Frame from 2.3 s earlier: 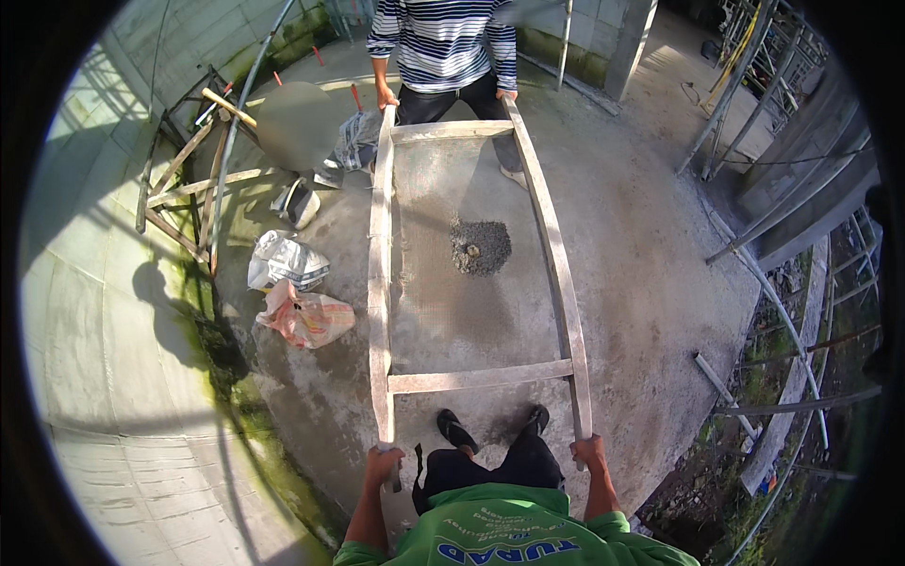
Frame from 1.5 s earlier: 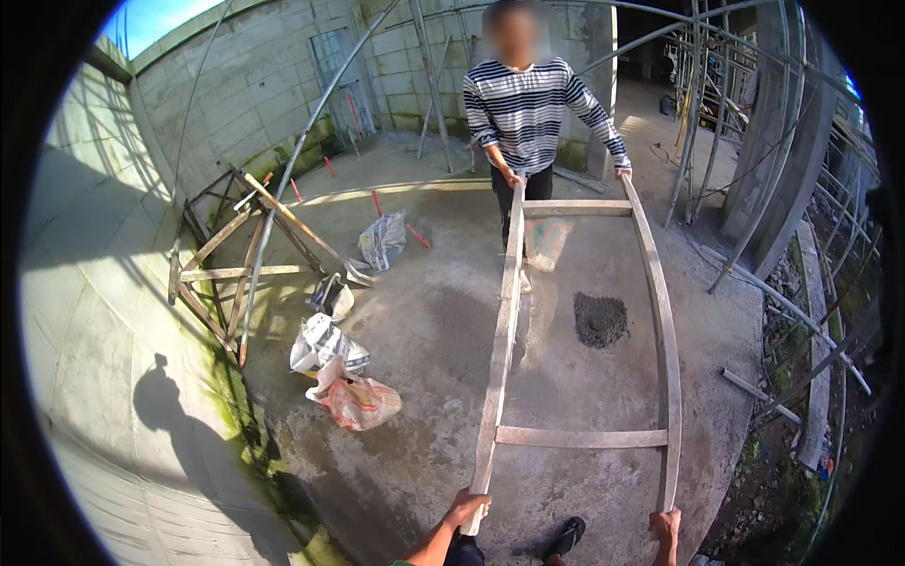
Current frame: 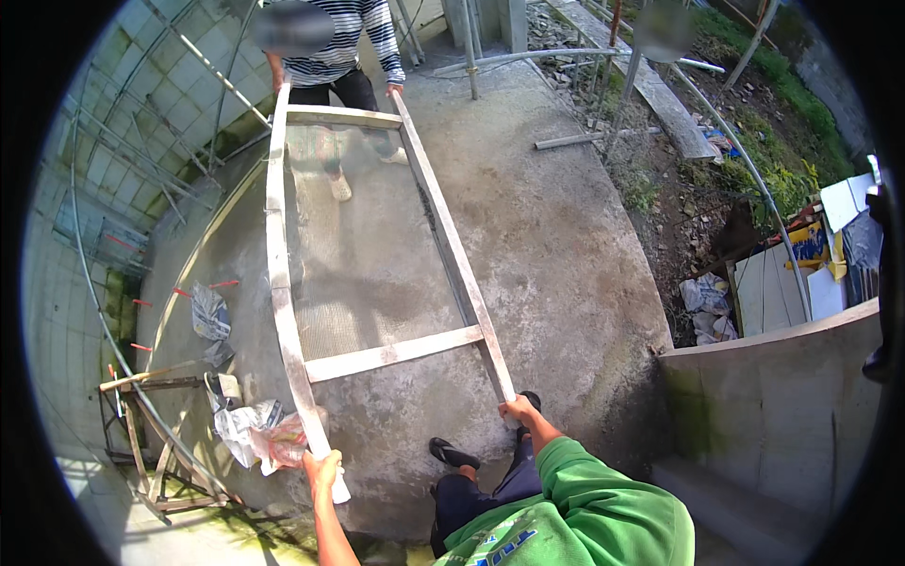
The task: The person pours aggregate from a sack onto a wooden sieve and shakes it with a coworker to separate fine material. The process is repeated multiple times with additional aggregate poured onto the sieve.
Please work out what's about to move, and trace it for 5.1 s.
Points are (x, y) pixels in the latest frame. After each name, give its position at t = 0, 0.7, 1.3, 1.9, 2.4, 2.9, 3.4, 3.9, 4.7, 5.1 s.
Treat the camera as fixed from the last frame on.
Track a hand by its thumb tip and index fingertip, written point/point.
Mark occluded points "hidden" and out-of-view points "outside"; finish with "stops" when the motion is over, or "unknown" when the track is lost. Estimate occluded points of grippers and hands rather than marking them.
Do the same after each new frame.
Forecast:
wooden-framed mesh sieve: (365, 229) (398, 198) (345, 209) (308, 237) (284, 274) (282, 285) (305, 269) (323, 302) (346, 311) (332, 305)
left hand: (340, 452)/(337, 452) (373, 405)/(376, 412) (350, 395)/(352, 403) (373, 392)/(374, 399) (390, 376)/(393, 384) (390, 370)/(392, 379) (409, 354)/(414, 364) (415, 360)/(419, 364) (453, 363)/(452, 372) (489, 439)/(492, 442)
right hand: (504, 406)/(507, 407) (555, 360)/(558, 358) (496, 330)/(502, 326) (483, 275)/(488, 272) (450, 232)/(452, 231) (452, 233)/(451, 231) (475, 221)/(477, 215) (445, 230)/(445, 228) (451, 258)/(449, 255) (419, 276)/(427, 274)

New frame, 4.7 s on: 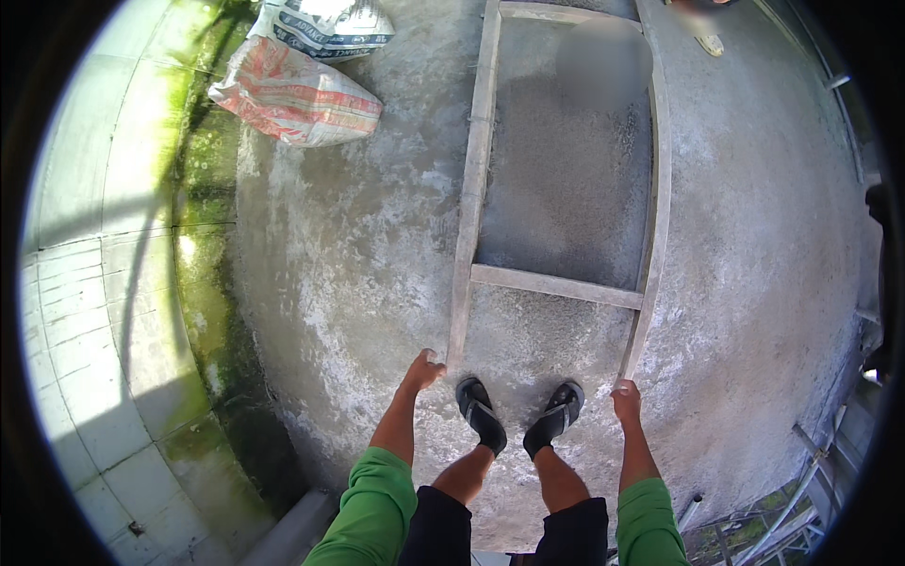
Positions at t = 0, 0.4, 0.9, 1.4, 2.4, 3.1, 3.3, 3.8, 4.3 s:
wooden-framed mesh sieve: (568, 149) (609, 63) stops
red and white woven sack: (297, 96) (297, 96) (297, 96) (312, 104) (565, 309) (574, 199) (572, 201) (571, 208) (577, 211)
left hand: (442, 368)/(433, 356) (312, 442)/(312, 440) (241, 127)/(234, 120) (242, 113)/(237, 117) (416, 263)/(403, 285) (488, 224)/(468, 231) (525, 212)/(496, 217) (535, 204)/(524, 202) (517, 227)/(518, 218)
right hand: (611, 392)/(619, 382) (584, 380)/(585, 389) (306, 114)/(297, 152) (321, 141)/(317, 158) (641, 378)/(624, 385) (636, 313)/(647, 324) (637, 252)/(654, 266) (617, 246)/(629, 252) (629, 266)/(635, 259)

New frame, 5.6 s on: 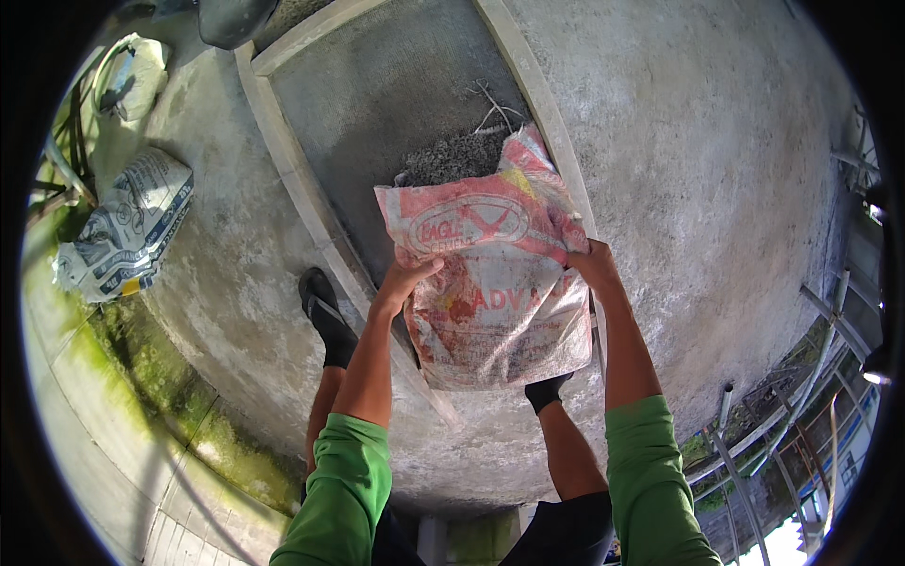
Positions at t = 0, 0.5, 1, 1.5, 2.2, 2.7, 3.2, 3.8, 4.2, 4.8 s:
wooden-framed mesh sieve: (417, 156) (417, 156) (417, 156) (417, 156) (417, 156) (417, 156) (417, 156) (452, 192) (448, 198) (424, 200)
red and white woven sack: (488, 269) (490, 274) (492, 302) (493, 313) (433, 417) (241, 357) (246, 338) stops
left hand: (438, 262)/(431, 241) (443, 274)/(438, 244) (429, 313)/(422, 280) (430, 317)/(424, 284) (362, 428)/(347, 406) (219, 393)/(211, 384) (270, 406)/(251, 402) (446, 386)/(424, 384) (439, 407)/(434, 404) (433, 481)/(430, 481)
right hand: (565, 257)/(564, 252) (552, 255)/(555, 241) (575, 314)/(570, 289) (582, 338)/(583, 324) (527, 486)/(549, 447) (290, 399)/(281, 372) (384, 400)/(379, 368) (594, 353)/(612, 333) (595, 357)/(602, 344) (608, 415)/(615, 401)

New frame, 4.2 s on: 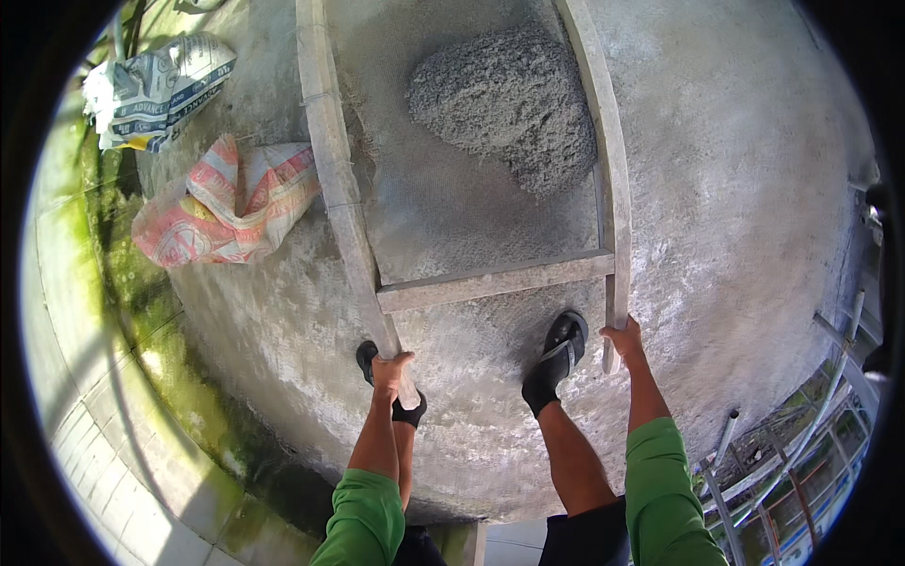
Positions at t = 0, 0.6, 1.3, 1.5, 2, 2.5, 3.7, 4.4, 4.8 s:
wooden-framed mesh sieve: (471, 120) (451, 70) (481, 35) outside (414, 20) outside outside (397, 11) outside
left hand: (411, 355)/(406, 352) (381, 437)/(377, 436) (364, 457)/(362, 458) (325, 443)/(320, 440) (330, 467)/(327, 466) (201, 401)/(207, 405) (281, 481)/(284, 479) (320, 499)/(320, 497) (262, 488)/(267, 490)
right hand: (602, 331)/(611, 320) (614, 395)/(623, 381) (626, 445)/(635, 436) (622, 438)/(627, 429) (606, 465)/(616, 454) (645, 379)/(646, 377) (613, 458)/(623, 445) (602, 496)/(610, 485) (638, 482)/(643, 470)

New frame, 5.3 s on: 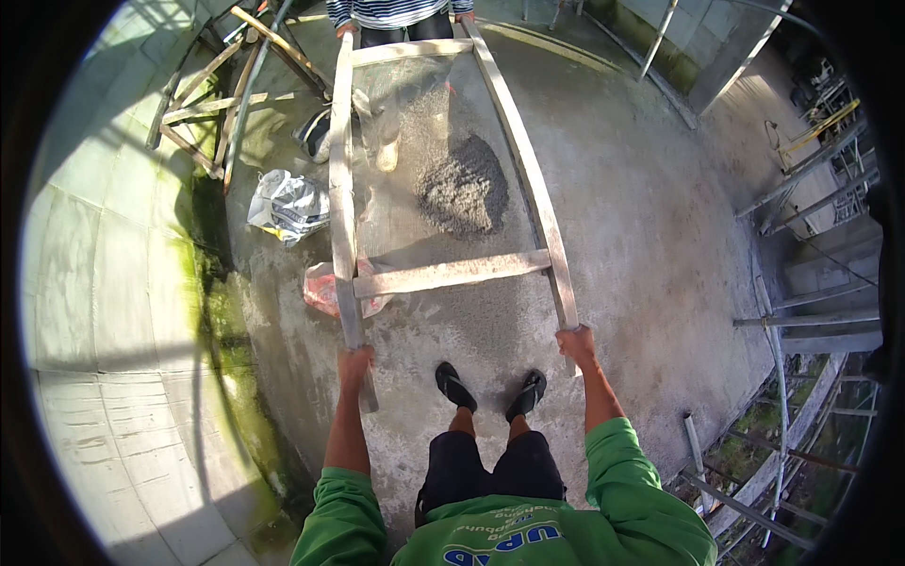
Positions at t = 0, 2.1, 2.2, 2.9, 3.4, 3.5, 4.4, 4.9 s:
wooden-framed mesh sieve: (431, 153) (453, 216) (453, 205) (442, 215) (451, 223) (463, 227) (439, 196) (438, 194)
left hand: (376, 352)/(376, 358) (398, 436)/(394, 439) (398, 421)/(396, 425) (387, 441)/(384, 444) (399, 445)/(393, 447) (403, 458)/(393, 459) (387, 422)/(384, 428) (373, 415)/(370, 415)
right hand: (569, 339)/(571, 343) (569, 422)/(573, 419) (572, 407)/(575, 406) (555, 422)/(560, 419) (566, 428)/(571, 423) (571, 439)/(576, 435) (563, 399)/(565, 396) (548, 414)/(548, 409)

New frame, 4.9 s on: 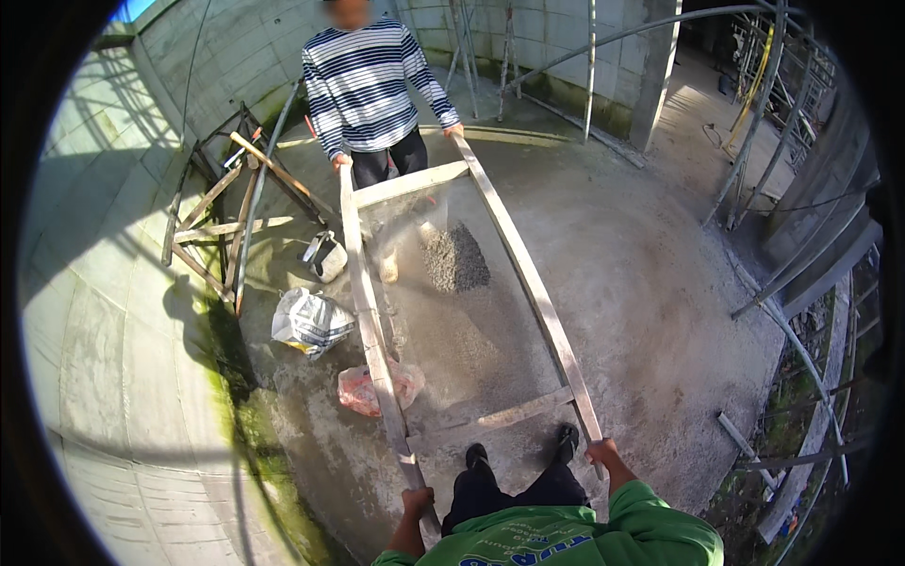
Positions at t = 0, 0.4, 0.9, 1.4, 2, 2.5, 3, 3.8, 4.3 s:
wooden-framed mesh sieve: (450, 297) (409, 291) (406, 322) (474, 364) (397, 350) (729, 545) (555, 421) (619, 384) (552, 320)
left hand: (429, 490)/(426, 493) (358, 448)/(357, 450) (346, 474)/(346, 476) (359, 491)/(359, 491) (276, 446)/(274, 444) outside (353, 511)/(349, 507) (441, 514)/(436, 514) (440, 494)/(428, 486)
right hand: (586, 455)/(585, 451) (523, 440)/(530, 437) (506, 492)/(508, 492) outside (388, 534)/(390, 535) outside outside outside (591, 518)/(591, 517)

